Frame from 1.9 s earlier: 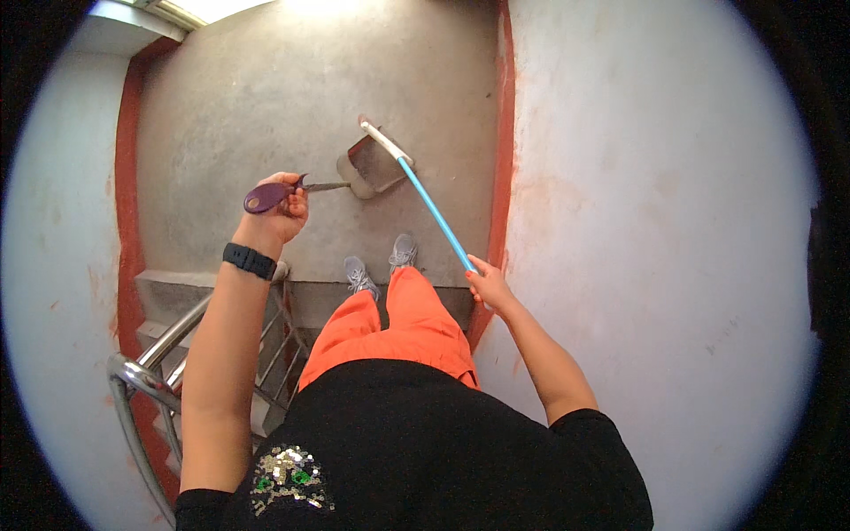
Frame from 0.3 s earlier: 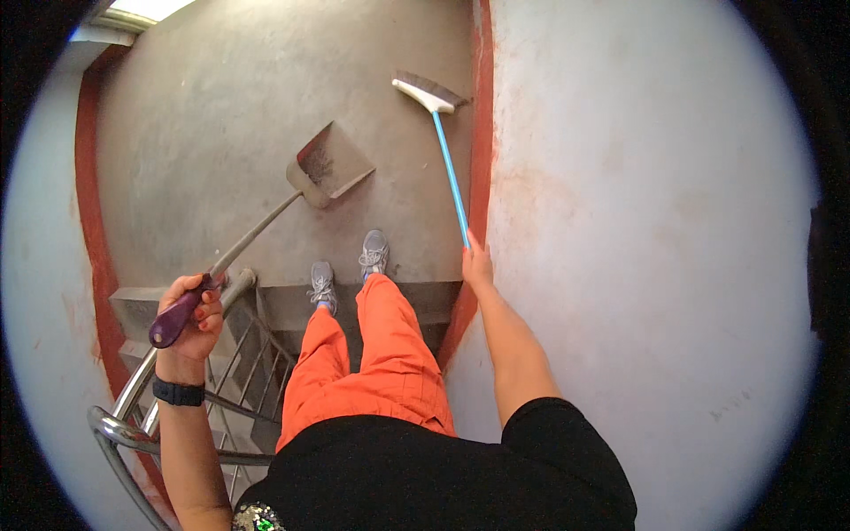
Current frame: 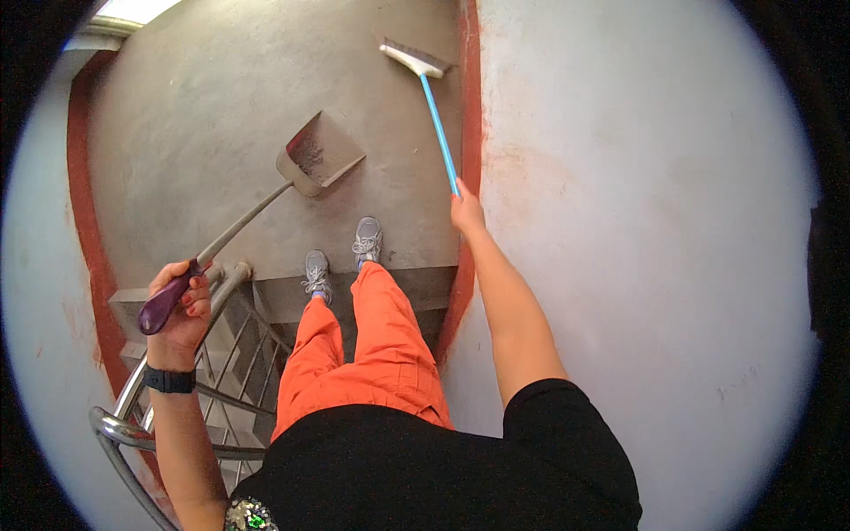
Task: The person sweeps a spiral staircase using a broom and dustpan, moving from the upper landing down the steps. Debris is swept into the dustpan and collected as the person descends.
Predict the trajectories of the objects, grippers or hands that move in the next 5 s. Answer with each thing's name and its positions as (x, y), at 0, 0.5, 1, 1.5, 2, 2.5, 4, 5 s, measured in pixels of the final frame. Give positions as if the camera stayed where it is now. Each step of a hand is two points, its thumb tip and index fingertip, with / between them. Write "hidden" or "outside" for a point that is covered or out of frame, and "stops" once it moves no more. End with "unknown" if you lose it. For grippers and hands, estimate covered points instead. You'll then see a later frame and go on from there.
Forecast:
broom with blue handle: (434, 112) (435, 127) (358, 200) (376, 158) (375, 146) (349, 172) (439, 207) (428, 210)
long-handled dustpan with purple grip: (286, 187) (267, 201) (249, 218) (233, 233) (232, 242) (229, 327) (260, 369) (283, 365)
left hand: (180, 262)/(208, 259) (189, 256)/(196, 263) (194, 250)/(194, 262) (194, 242)/(194, 257) (193, 259)/(201, 271) (194, 385)/(206, 382) (223, 413)/(229, 412) (232, 405)/(240, 408)
right hand: (456, 198)/(460, 182) (474, 236)/(476, 218) (417, 285)/(415, 269) (413, 239)/(417, 219) (440, 237)/(440, 213) (398, 233)/(397, 213) (459, 270)/(459, 254) (450, 271)/(452, 255)

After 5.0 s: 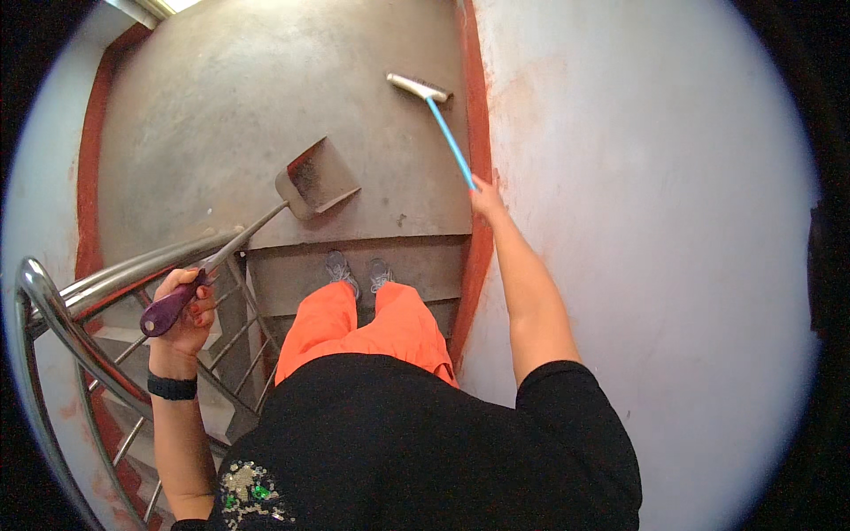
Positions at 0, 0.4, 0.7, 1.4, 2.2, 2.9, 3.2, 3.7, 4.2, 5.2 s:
broom with blue handle: (446, 130) (444, 155) (442, 185) (446, 187) (433, 183) (366, 224) (427, 146) (379, 144) (311, 115) (446, 155)
long-handled dustpan with purple grip: (280, 208) (286, 206) (283, 211) (274, 229) (260, 234) (251, 244) (258, 247) (246, 299) (229, 299) (245, 297)
left hand: (191, 266)/(200, 271) (189, 267)/(196, 271) (187, 266)/(194, 271) (183, 233)/(189, 244) (186, 191)/(187, 204) (183, 185)/(187, 201) (177, 232)/(178, 246) (180, 364)/(198, 357) (187, 356)/(196, 360) (186, 356)/(202, 352)
right hand: (475, 195)/(474, 180) (469, 236)/(471, 217) (471, 263)/(471, 246) (487, 255)/(485, 240) (481, 267)/(483, 249) (427, 314)/(428, 289) (460, 221)/(463, 201) (440, 194)/(437, 179) (347, 144)/(346, 136) (497, 224)/(494, 213)

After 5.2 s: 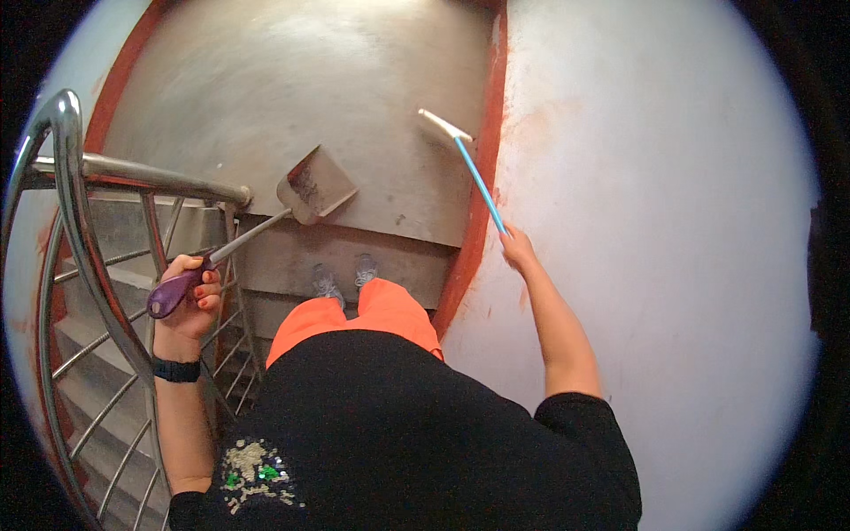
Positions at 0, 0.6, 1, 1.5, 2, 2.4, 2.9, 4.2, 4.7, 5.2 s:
broom with blue handle: (471, 165) (471, 244) (450, 243) (446, 247) (392, 252) (385, 258) (394, 244) (464, 234) (479, 243) (395, 235)
long-handled dustpan with purple grip: (283, 215) (289, 217) (293, 216) (300, 215) (276, 227) (278, 235) (291, 226) (296, 226) (292, 220) (291, 231)
left hand: (194, 257)/(214, 258) (211, 255)/(216, 262) (228, 202)/(222, 213) (290, 165)/(281, 178) (290, 156)/(280, 171) (291, 157)/(284, 171) (290, 156)/(280, 172) (217, 182)/(216, 198) (217, 174)/(212, 188) (223, 188)/(217, 205)
right hand: (502, 234)/(501, 225) (504, 322)/(505, 309) (464, 314)/(466, 302) (445, 320)/(450, 306) (428, 361)/(431, 344) (407, 335)/(409, 322) (412, 328)/(416, 312) (466, 314)/(472, 298) (475, 325)/(478, 311) (447, 325)/(445, 307)

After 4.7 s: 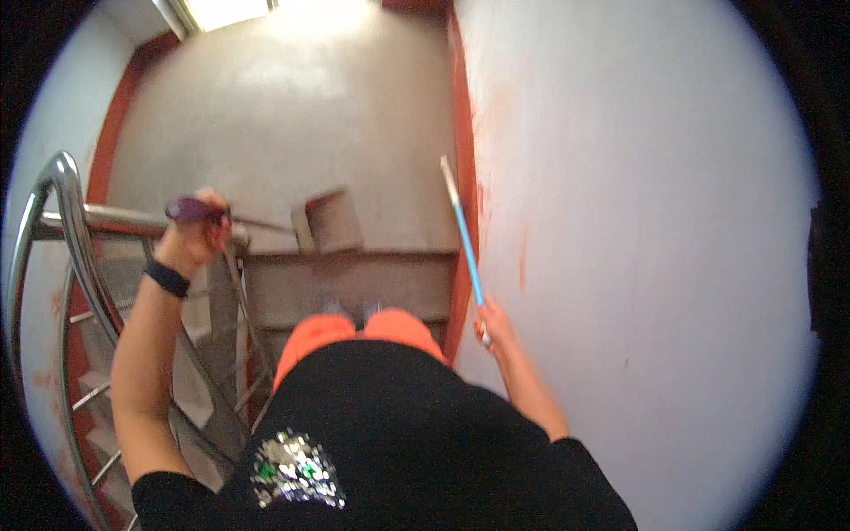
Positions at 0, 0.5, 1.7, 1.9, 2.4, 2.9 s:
broom with blue handle: (464, 232) (384, 239) (383, 221) (389, 218) (359, 247) (287, 308)
long-handled dustpan with purple grip: (287, 231) (287, 238) (262, 303) (264, 327) (283, 379) (286, 399)
left hand: (219, 202)/(217, 213) (225, 211)/(222, 225) (225, 396)/(239, 373) (249, 450)/(257, 424) (284, 489)/(288, 468) (297, 488)/(299, 471)
right hand: (477, 308)/(479, 296) (448, 311)/(444, 296) (455, 256)/(448, 257) (453, 260)/(454, 262) (449, 302)/(446, 295) (350, 306)/(338, 296)

